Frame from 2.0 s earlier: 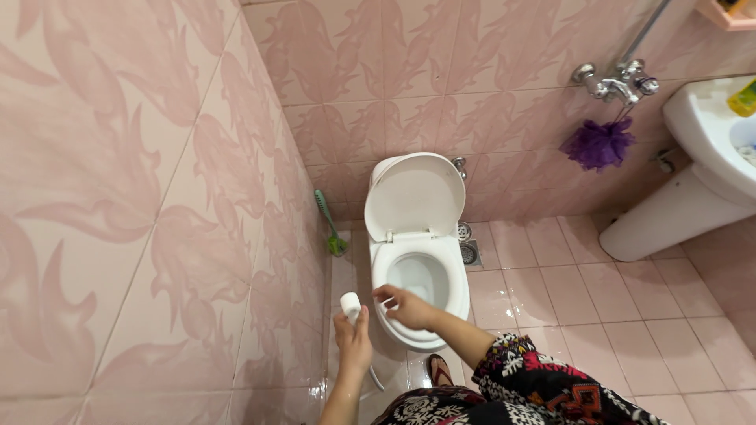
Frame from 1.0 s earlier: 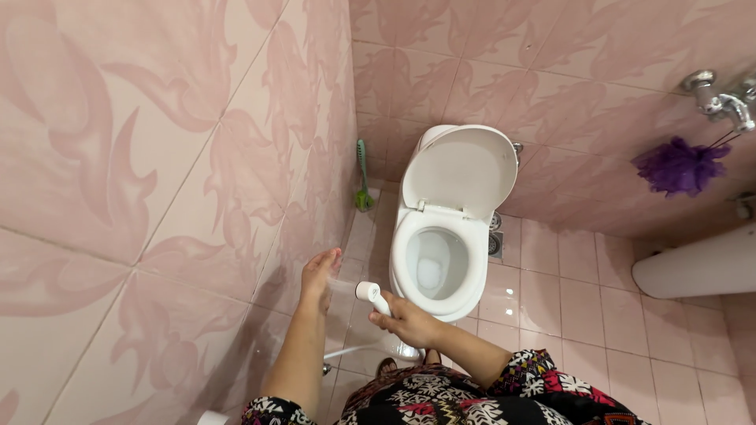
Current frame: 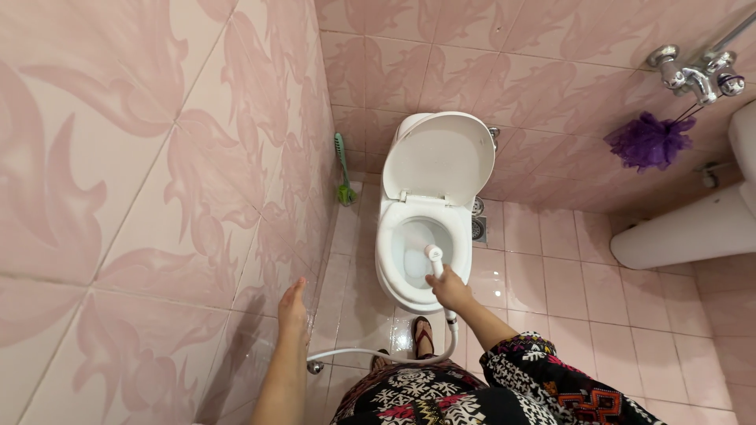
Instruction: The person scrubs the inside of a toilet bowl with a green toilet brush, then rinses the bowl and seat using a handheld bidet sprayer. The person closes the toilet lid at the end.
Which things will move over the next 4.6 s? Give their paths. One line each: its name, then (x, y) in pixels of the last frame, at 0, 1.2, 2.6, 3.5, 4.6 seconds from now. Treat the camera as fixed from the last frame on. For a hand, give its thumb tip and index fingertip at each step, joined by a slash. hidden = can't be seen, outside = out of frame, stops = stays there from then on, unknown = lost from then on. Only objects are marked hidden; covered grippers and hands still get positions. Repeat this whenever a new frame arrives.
white handheld bidet sprayer: (437, 263) (498, 286) (447, 368) outside (392, 373)
left hand: (303, 281)/(303, 282) (338, 264)/(336, 262) (382, 352)/(378, 343) (364, 365)/(362, 360) (341, 347)/(341, 338)
right hand: (427, 276)/(436, 275) (480, 295)/(485, 299) (441, 386)/(452, 384) outside (393, 385)/(404, 375)

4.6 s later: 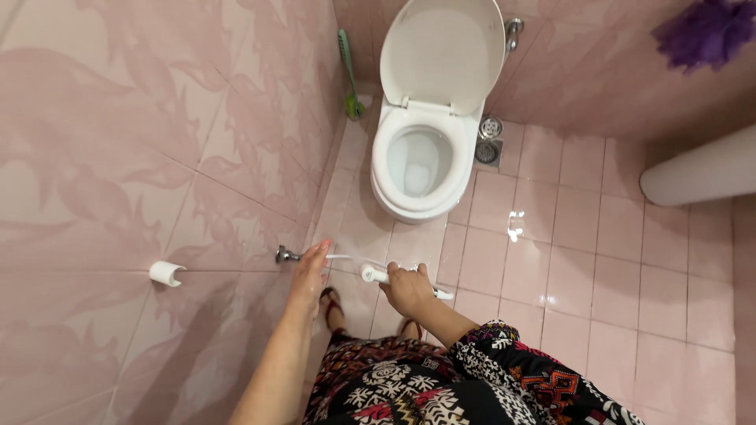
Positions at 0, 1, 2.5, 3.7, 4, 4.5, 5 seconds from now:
white handheld bidet sprayer: (380, 276) (408, 157) (471, 92) (417, 160) (425, 153) (458, 201) (479, 192)
left hand: (325, 245)/(327, 242) (341, 134)/(346, 141) (350, 129)/(355, 135) (359, 123)/(361, 132) (367, 120)/(373, 125) (367, 130)/(370, 136) (363, 139)/(368, 144)
right hand: (381, 287)/(393, 279) (401, 169)/(416, 173) (451, 89)/(453, 102) (405, 167)/(419, 172) (411, 157)/(423, 167) (442, 202)/(449, 213) (462, 191)/(461, 202)

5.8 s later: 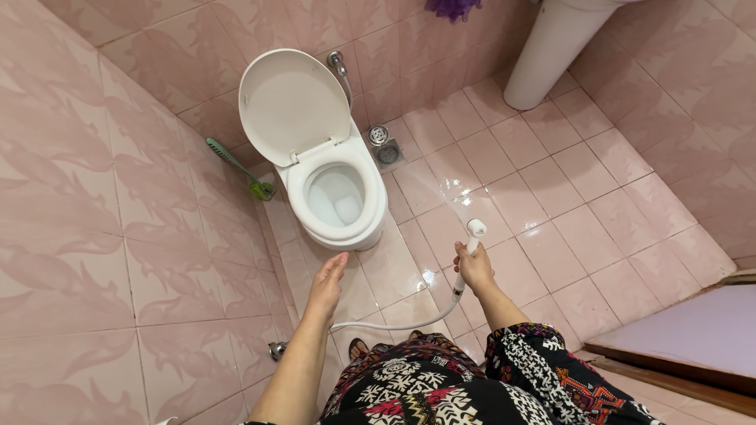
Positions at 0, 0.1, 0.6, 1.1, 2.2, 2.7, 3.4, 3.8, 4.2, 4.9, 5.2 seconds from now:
white handheld bidet sprayer: (474, 238) (476, 236) (481, 238) (479, 241) (541, 231) (445, 218) (362, 251) (362, 254) (360, 254) (357, 253) (346, 244)
left hand: (344, 258)/(347, 254) (343, 259)/(346, 256) (343, 262)/(347, 259) (345, 265)/(349, 262) (365, 251)/(370, 251) (403, 278)/(387, 242) (368, 265)/(361, 260) (371, 263)/(365, 256) (369, 264)/(363, 258) (367, 260)/(363, 259) (356, 252)/(354, 257)
right hand: (457, 242)/(460, 251) (459, 242)/(462, 250) (463, 242)/(468, 250) (461, 246)/(466, 253) (524, 224)/(523, 231) (427, 221)/(428, 221) (353, 203)/(355, 196) (366, 199)/(369, 199) (374, 232)/(374, 214) (372, 207)/(375, 208) (379, 214)/(374, 219)

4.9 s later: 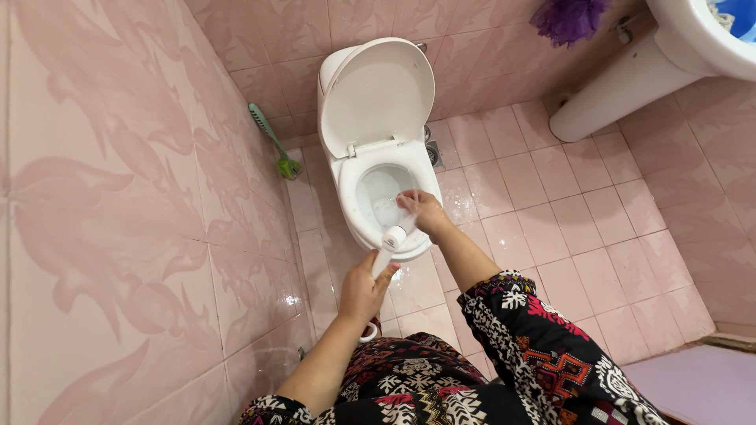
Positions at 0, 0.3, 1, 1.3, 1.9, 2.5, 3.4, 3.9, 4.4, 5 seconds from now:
white handheld bidet sprayer: (386, 250) (376, 240) (282, 202) (280, 218) (278, 205) (289, 205) (297, 236) (292, 242) (268, 280) (278, 319)
left hand: (400, 263)/(389, 256) (389, 252)/(380, 252) (300, 199)/(294, 205) (297, 216)/(293, 230) (298, 200)/(297, 214) (309, 200)/(306, 213) (314, 235)/(305, 247) (309, 238)/(304, 254) (285, 268)/(278, 279) (281, 302)/(286, 317)
right hand: (401, 198)/(400, 198) (405, 206)/(396, 210) (383, 205)/(386, 195) (385, 212)/(393, 198) (417, 226)/(431, 211) (414, 223)/(427, 207) (379, 203)/(390, 183) (362, 196)/(367, 177) (320, 164)/(319, 149) (311, 118)/(281, 94)

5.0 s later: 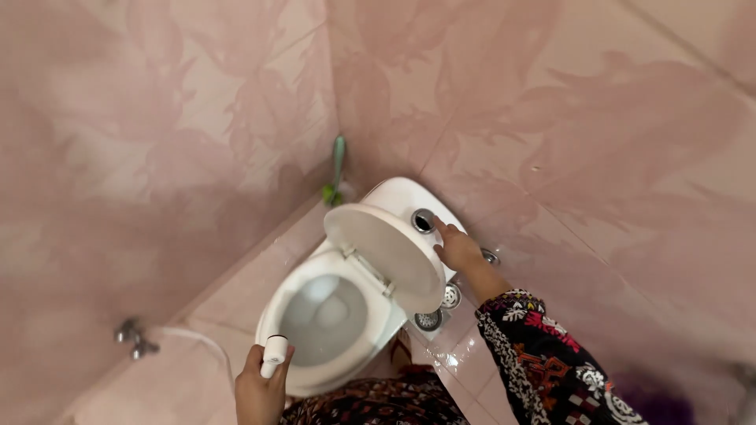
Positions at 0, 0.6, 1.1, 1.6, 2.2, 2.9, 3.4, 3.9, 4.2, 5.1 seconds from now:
white handheld bidet sprayer: (273, 357) (311, 365) (284, 410) outside outside outside outside outside outside outside
left hand: (290, 348)/(277, 360) (321, 361)/(303, 366) (292, 403)/(280, 417) outside outside outside outside outside outside outside
right hand: (437, 247)/(437, 216) (420, 235)/(415, 218) (302, 313)/(300, 282) (271, 330)/(280, 300) (261, 370)/(279, 338) (323, 363)/(331, 358) (370, 367)/(382, 352) (363, 372)/(375, 353) (364, 375)/(376, 355) (324, 382)/(340, 349)

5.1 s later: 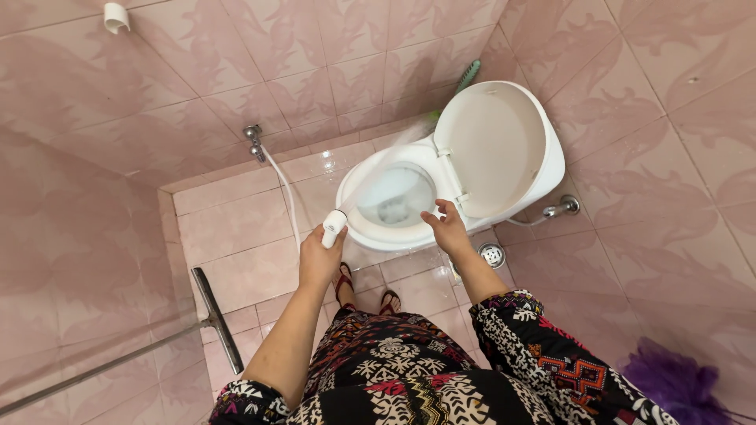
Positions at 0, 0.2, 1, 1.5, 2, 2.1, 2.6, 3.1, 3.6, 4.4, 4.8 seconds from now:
white handheld bidet sprayer: (332, 229) (338, 238) (363, 251) (374, 263) (355, 252) (370, 263) (380, 269) (361, 254) (367, 261) (343, 253) (314, 251)
left hand: (345, 228)/(338, 231) (349, 239)/(344, 236) (371, 255)/(364, 253) (376, 271)/(368, 265) (365, 258)/(364, 247) (373, 269)/(364, 265) (379, 277)/(370, 270) (360, 256)/(352, 260) (363, 264)/(355, 266) (345, 258)/(337, 261) (318, 255)/(313, 256)
right hand: (423, 213)/(438, 201) (430, 213)/(445, 202) (434, 217)/(449, 206) (439, 208)/(453, 199) (437, 197)/(447, 191) (440, 198)/(448, 191) (457, 197)/(460, 195) (461, 203)/(468, 199) (476, 211)/(486, 208) (522, 155)/(557, 134) (519, 152)/(560, 131)

